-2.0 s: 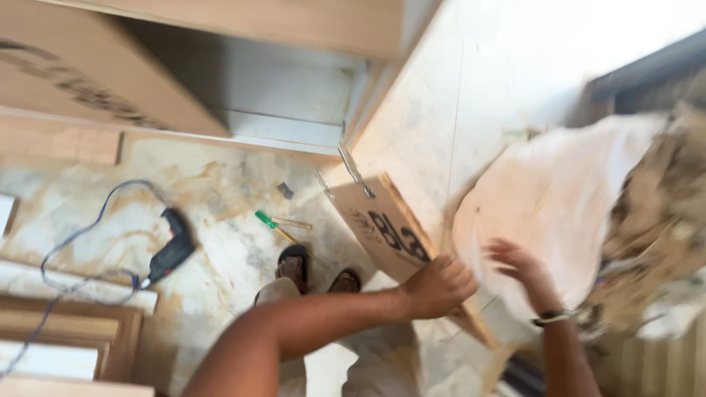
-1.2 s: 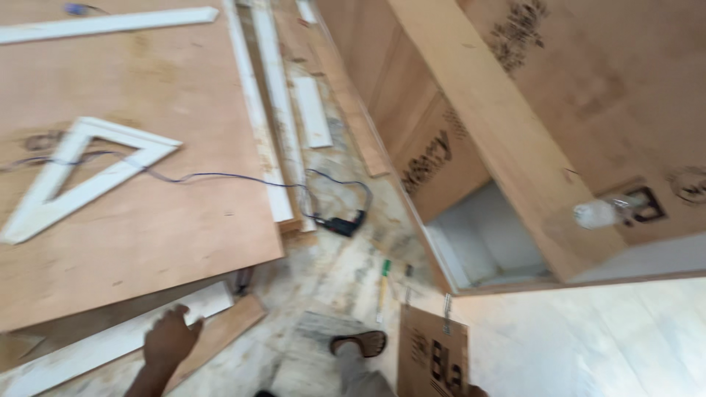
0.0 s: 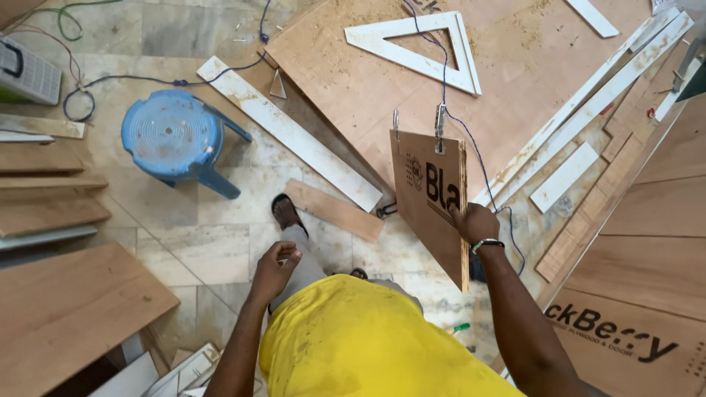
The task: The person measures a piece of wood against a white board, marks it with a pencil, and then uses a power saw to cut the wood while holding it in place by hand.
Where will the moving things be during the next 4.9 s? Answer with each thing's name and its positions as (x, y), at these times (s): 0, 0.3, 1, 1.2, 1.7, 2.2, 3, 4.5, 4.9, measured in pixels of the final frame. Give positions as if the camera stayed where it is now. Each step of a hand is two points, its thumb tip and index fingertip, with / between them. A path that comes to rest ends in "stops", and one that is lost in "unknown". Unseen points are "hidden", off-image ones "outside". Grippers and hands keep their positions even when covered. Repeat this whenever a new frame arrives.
plywood door panel with hinges: (430, 204) (403, 132) (393, 83) (391, 47) outside outside outside outside outside
left hand: (300, 253)/(294, 245) (306, 200)/(317, 192) (269, 33)/(262, 40) outside outside outside outside outside outside
right hand: (451, 211)/(467, 223) (422, 136)/(437, 145) (411, 108)/(433, 121) (403, 72)/(416, 89) outside outside outside outside outside

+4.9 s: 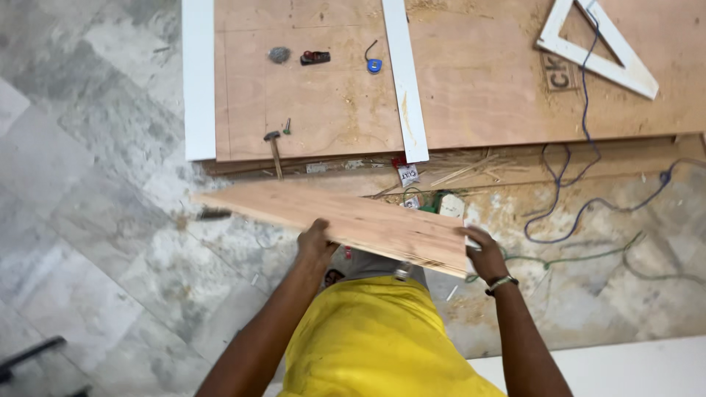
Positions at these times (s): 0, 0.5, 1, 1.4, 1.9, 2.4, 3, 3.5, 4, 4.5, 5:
plywood door panel with hinges: (347, 223) (351, 150) (355, 142) (360, 143) (360, 124) (356, 118) (357, 109) (364, 115) stops
blue tape measure: (374, 66) (374, 66) (374, 66) (374, 66) (374, 66) (374, 66) (374, 66) (374, 66) (366, 43) (362, 32) (361, 188)
left hand: (326, 219)/(328, 222) (336, 166)/(334, 168) (326, 157)/(321, 159) (336, 119)/(332, 118) (357, 88)/(355, 70) stops
right hand: (463, 246)/(460, 230) (403, 220)/(398, 225) (376, 207)/(375, 216) (371, 201)/(371, 203) (366, 197)/(367, 201) (331, 190)/(339, 202) (342, 201)/(340, 198) (368, 125)/(373, 127) (357, 45)/(371, 34) (361, 31)/(374, 20) (357, 169)/(365, 174)

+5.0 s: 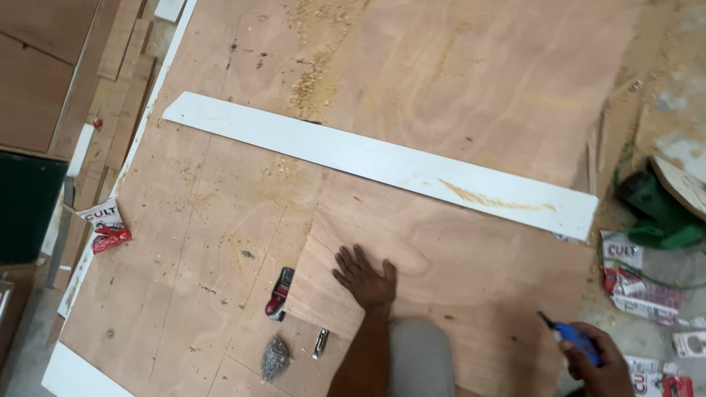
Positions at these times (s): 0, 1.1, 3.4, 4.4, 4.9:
blue tape measure: (578, 343) (573, 319) (516, 280) (495, 246) (494, 247)
left hand: (386, 259)/(353, 244) (571, 304)/(579, 321) (529, 280)/(524, 272) (528, 251)/(533, 247) (523, 251)/(528, 248)
right hand: (554, 346)/(561, 329) (593, 319)/(589, 319) (612, 303)/(614, 300) (549, 317)/(577, 321) (541, 318)/(565, 326)

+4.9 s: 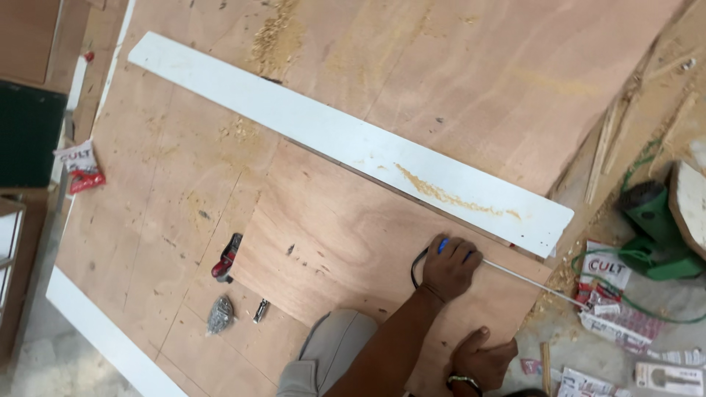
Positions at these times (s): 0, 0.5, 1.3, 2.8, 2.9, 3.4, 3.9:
blue tape measure: (447, 247) (455, 246) (456, 249) (486, 250) (474, 240) (489, 253) (493, 251)
left hand: (472, 258)/(477, 256) (477, 260)/(485, 256) (476, 261)/(482, 254) (515, 259)/(517, 248) (503, 259)/(504, 245) (514, 265)/(519, 261) (517, 264)/(525, 257)
right hand: (484, 326)/(509, 337) (490, 327)/(519, 335) (488, 327)/(519, 340) (568, 284)/(556, 286) (571, 286)/(560, 287) (555, 283)/(542, 278) (567, 282)/(557, 293)

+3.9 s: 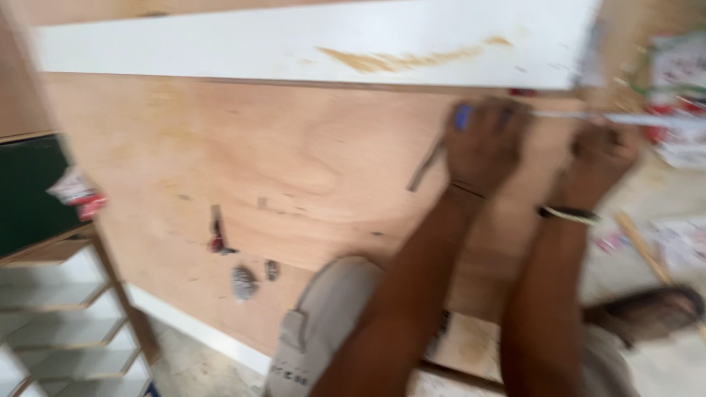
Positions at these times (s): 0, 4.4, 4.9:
light blue pencil: hidden (643, 269) outside
right hand: (604, 113)/(594, 135) (606, 237)/(629, 238) outside

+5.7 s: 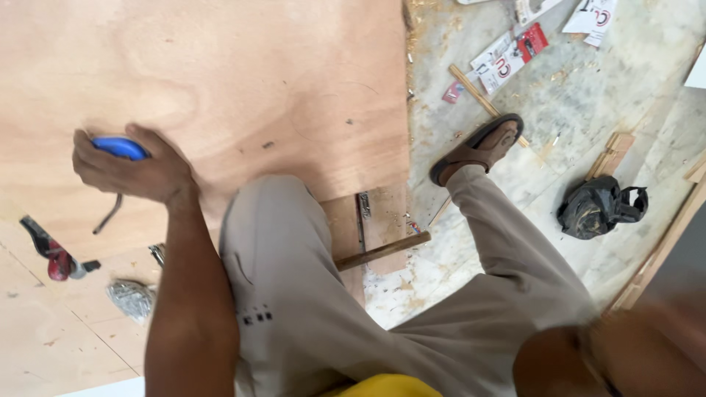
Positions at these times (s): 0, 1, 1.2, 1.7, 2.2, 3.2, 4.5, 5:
long white board strip: hidden hidden (353, 25) (221, 138) (279, 135) (306, 58) (347, 116) (348, 103)
left hand: (125, 122)/(76, 131) (121, 136)/(82, 132) (120, 134)/(74, 130) (119, 133)/(73, 131) (193, 65)/(144, 35) (296, 73)/(258, 27) (313, 77)/(271, 18) (325, 80)/(288, 20)
right hand: (440, 143)/(445, 122) (404, 2)/outside (459, 57)/(497, 26) (406, 236)/(425, 226) (381, 254)/(385, 254) (368, 214)/(367, 209) (398, 190)/(394, 187) (397, 189)/(394, 186)

